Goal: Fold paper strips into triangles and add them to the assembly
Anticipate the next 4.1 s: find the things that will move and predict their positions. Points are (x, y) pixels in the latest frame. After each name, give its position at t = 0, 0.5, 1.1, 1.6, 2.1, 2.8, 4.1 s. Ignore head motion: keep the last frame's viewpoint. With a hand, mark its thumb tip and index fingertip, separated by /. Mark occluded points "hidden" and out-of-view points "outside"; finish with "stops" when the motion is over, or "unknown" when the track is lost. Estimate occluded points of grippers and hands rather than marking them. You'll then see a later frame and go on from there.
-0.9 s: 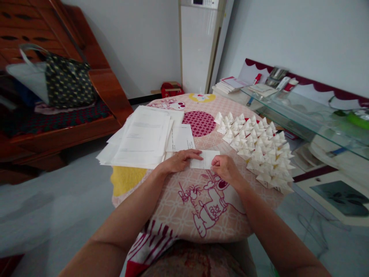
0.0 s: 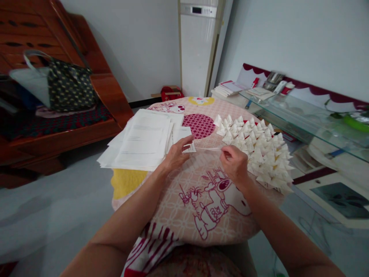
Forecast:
small white folded paper: (209, 149) (207, 160) (208, 162) (207, 162) (206, 163) (207, 163) (210, 164)
left hand: (191, 155)/(196, 136) (202, 168)/(208, 170) (203, 167)/(204, 172) (199, 160)/(200, 152) (199, 160)/(199, 151) (198, 160)/(198, 150) (205, 166)/(206, 161)
right hand: (223, 154)/(217, 154) (216, 170)/(212, 171) (216, 169)/(217, 175) (215, 164)/(214, 155) (215, 166)/(212, 163) (215, 167)/(212, 164) (215, 168)/(214, 165)

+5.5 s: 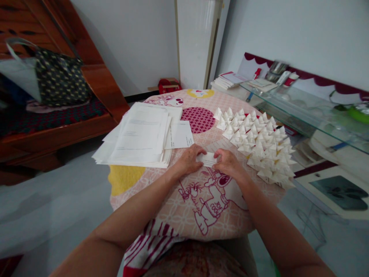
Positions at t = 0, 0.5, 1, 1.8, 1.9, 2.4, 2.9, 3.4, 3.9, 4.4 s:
left hand: (200, 163)/(206, 155) (191, 159)/(205, 155) (201, 164)/(208, 147) (198, 156)/(202, 160) (196, 156)/(201, 159) (197, 162)/(203, 164) (199, 166)/(204, 169) (203, 160)/(203, 161) stops
right hand: (215, 167)/(214, 159) (219, 167)/(214, 160) (217, 159)/(216, 157) (216, 159)/(214, 159) (214, 162)/(211, 159) (218, 159)/(213, 159) (217, 167)/(208, 168) (217, 171)/(210, 176) (213, 168)/(212, 170) (213, 169)/(211, 170)

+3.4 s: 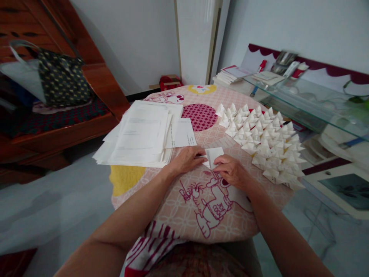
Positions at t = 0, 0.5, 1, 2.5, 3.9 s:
left hand: (206, 159)/(205, 160) (205, 158)/(203, 160) (206, 157)/(205, 157) (203, 155)/(203, 156) (195, 157)/(206, 156)
right hand: (220, 170)/(213, 176) (216, 167)/(214, 169) (216, 168)/(214, 169) (215, 168)/(208, 165) (214, 168)/(208, 166)

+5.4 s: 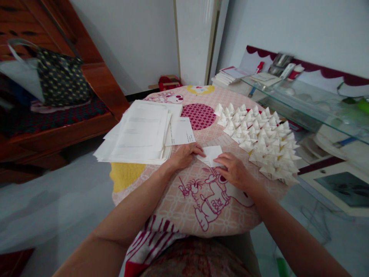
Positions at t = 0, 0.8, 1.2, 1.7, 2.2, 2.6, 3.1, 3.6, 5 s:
left hand: (191, 155)/(205, 157) (201, 157)/(206, 158) (199, 162)/(207, 167) (198, 168)/(210, 172) (201, 169)/(209, 170) (202, 170)/(210, 169) (201, 172)/(210, 170) stops
right hand: (217, 167)/(212, 165) (215, 164)/(211, 166) (217, 164)/(215, 168) (213, 156)/(212, 159) (211, 155)/(210, 158) (210, 155)/(210, 158) (210, 154)/(210, 158) (210, 155)/(210, 158) (215, 161)/(213, 159)

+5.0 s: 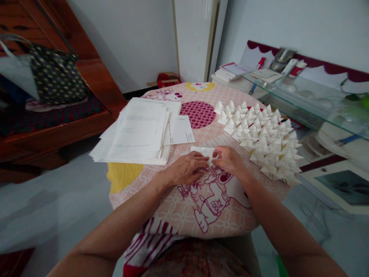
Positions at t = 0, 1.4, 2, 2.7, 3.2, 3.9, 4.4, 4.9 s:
left hand: (202, 174)/(208, 171) (204, 175)/(209, 172) (204, 175)/(208, 171) (203, 175)/(207, 170) (203, 175)/(208, 170) (205, 172)/(206, 173) (204, 168)/(209, 160) (202, 166)/(206, 159)
right hand: (215, 161)/(213, 158) (214, 151)/(210, 152) (213, 149)/(211, 152) (217, 152)/(215, 155) (214, 154)/(213, 160) (213, 159)/(213, 162) stops

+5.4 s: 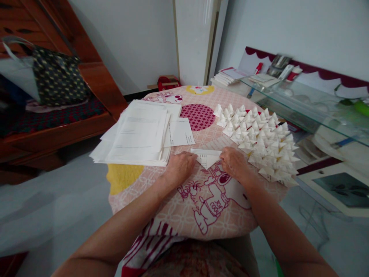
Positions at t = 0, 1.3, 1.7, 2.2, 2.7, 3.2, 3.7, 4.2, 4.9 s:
small white folded paper: (207, 158) (211, 152) (214, 165) (209, 158) stops
left hand: (194, 161)/(194, 161) (185, 152)/(195, 135) (197, 168)/(214, 158) (202, 168)/(205, 168) (199, 163)/(201, 164) (196, 158)/(196, 161) (196, 158)/(194, 159) (196, 158)/(194, 160) (199, 160)/(204, 161)
right hand: (222, 159)/(223, 163) (221, 150)/(221, 154) (212, 154)/(208, 153) (208, 164)/(209, 162) (217, 164)/(217, 168) (217, 160)/(217, 163) stops

